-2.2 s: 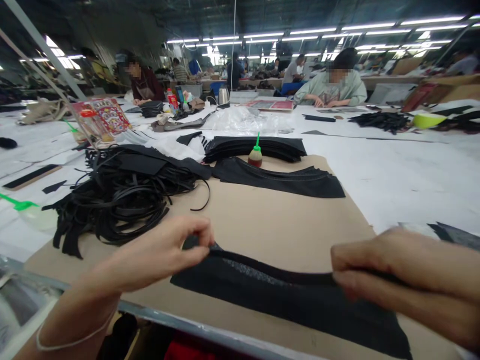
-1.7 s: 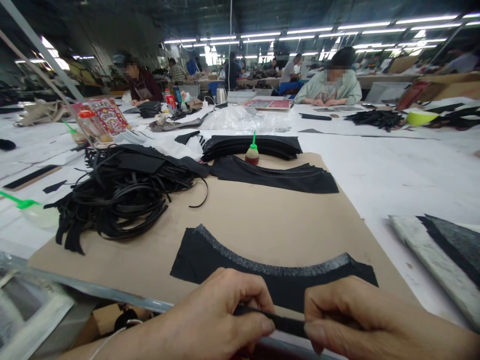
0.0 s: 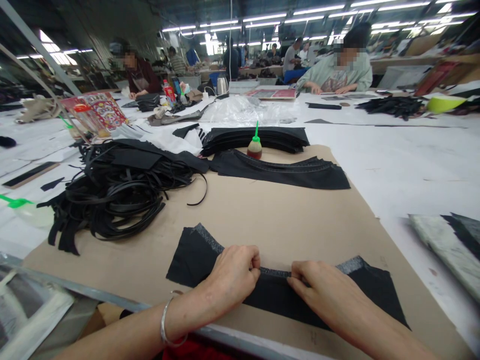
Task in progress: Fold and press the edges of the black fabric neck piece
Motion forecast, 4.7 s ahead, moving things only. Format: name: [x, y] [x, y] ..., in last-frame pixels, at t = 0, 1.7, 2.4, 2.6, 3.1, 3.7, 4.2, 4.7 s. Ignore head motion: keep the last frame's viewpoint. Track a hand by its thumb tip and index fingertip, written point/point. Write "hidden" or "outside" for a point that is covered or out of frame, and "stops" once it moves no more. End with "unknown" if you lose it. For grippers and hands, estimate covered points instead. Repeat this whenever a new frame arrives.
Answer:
left hand: [252, 270]/[258, 273] [281, 298]/[293, 291] [286, 302]/[302, 290] [286, 301]/[303, 291] [313, 306]/[336, 295] [321, 307]/[346, 297] [312, 300]/[334, 287] [315, 300]/[339, 291]

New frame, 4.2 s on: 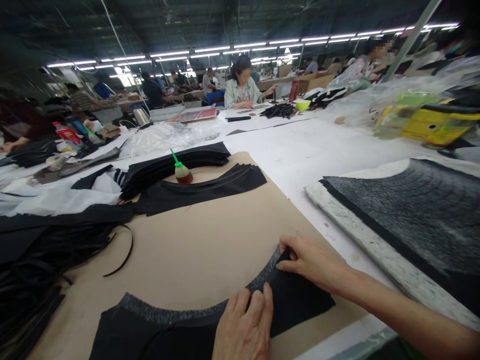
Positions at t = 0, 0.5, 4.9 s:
left hand: [256, 310]/[268, 284] [259, 308]/[273, 285] [143, 320]/[141, 313]
right hand: [282, 264]/[284, 259] [284, 253]/[286, 258] unknown

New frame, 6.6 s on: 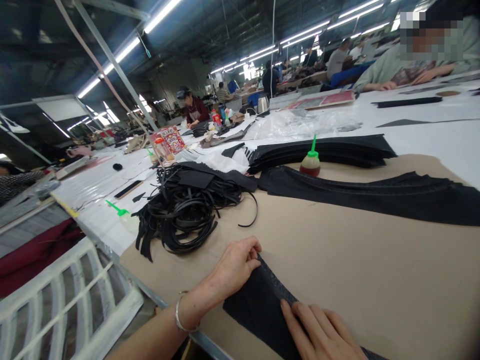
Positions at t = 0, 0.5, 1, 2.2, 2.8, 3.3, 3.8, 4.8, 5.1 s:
curved black fabric neck piece: [323, 350] [323, 350] [323, 350] [323, 345] [321, 343] [320, 342] [317, 341] [326, 349] outside
thin black strip: [330, 335] [332, 336] [340, 342] hidden hidden hidden hidden hidden hidden
left hand: [258, 263]/[262, 256] [249, 276]/[265, 274] [248, 259]/[258, 252] [248, 255]/[257, 258] [241, 273]/[256, 268] [241, 274]/[256, 266] [238, 275]/[254, 268] [236, 276]/[253, 267] [232, 270]/[249, 269]

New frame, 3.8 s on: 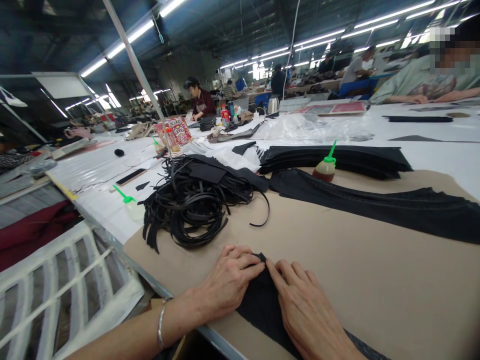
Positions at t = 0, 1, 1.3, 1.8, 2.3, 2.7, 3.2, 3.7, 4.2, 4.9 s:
curved black fabric neck piece: [349, 350] outside outside outside outside outside outside outside outside outside
left hand: [253, 275]/[270, 269] [251, 276]/[269, 268] [248, 270]/[266, 270] [274, 279]/[289, 288] [274, 278]/[294, 293] [271, 284]/[290, 294] [274, 293]/[297, 300] [274, 302]/[301, 303] [280, 318]/[314, 315] outside/[334, 341]
right hand: [286, 285]/[266, 262] [273, 279]/[258, 253] [284, 294]/[276, 263] [303, 306]/[295, 299] [306, 307]/[292, 301] [308, 308]/[295, 310] [321, 322]/[307, 325] [334, 333]/[317, 338] [349, 346]/[333, 353] [353, 354]/[339, 357]

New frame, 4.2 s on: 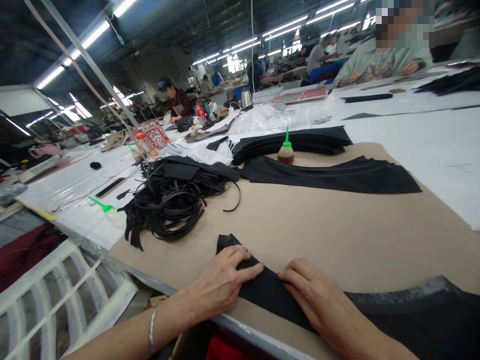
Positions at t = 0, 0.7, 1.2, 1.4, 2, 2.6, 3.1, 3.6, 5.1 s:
curved black fabric neck piece: [345, 318] [339, 320] [320, 320] [321, 320] [315, 321] [320, 330] [314, 333] [324, 343] [318, 341]
left hand: [241, 275]/[266, 267] [263, 306]/[279, 281] [267, 279]/[283, 278] [268, 276]/[284, 284] [270, 295]/[295, 284] [293, 309]/[315, 298] [294, 307]/[308, 295] [308, 345]/[326, 323] outside/[381, 347]
right hand: [288, 281]/[279, 289] [292, 287]/[283, 291] [288, 289]/[282, 286] [294, 291]/[286, 291] [314, 301]/[306, 307] [319, 304]/[314, 314] [325, 316]/[320, 319] [342, 328]/[341, 341] outside

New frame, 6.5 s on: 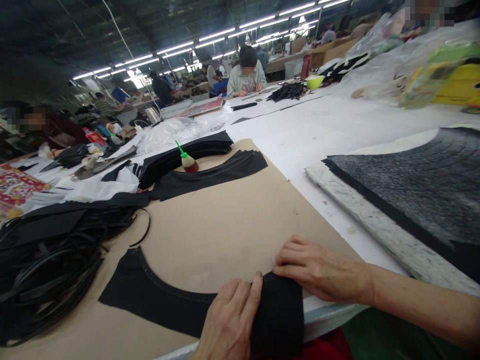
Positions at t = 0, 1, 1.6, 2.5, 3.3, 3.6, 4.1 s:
curved black fabric neck piece: [201, 314] [201, 316] [195, 319] [189, 318] [186, 323] [187, 324] [190, 318]
left hand: [243, 307]/[263, 278] [256, 309]/[263, 278] [243, 321]/[254, 296] [280, 282]/[276, 291] [279, 280]/[290, 286] [278, 278]/[288, 287] [287, 277]/[297, 282]
right hand: [289, 273]/[274, 279] [297, 286]/[268, 272] [283, 288]/[262, 274] [290, 281]/[287, 278] [288, 284]/[279, 290] [290, 286]/[280, 293] [296, 280]/[293, 291]

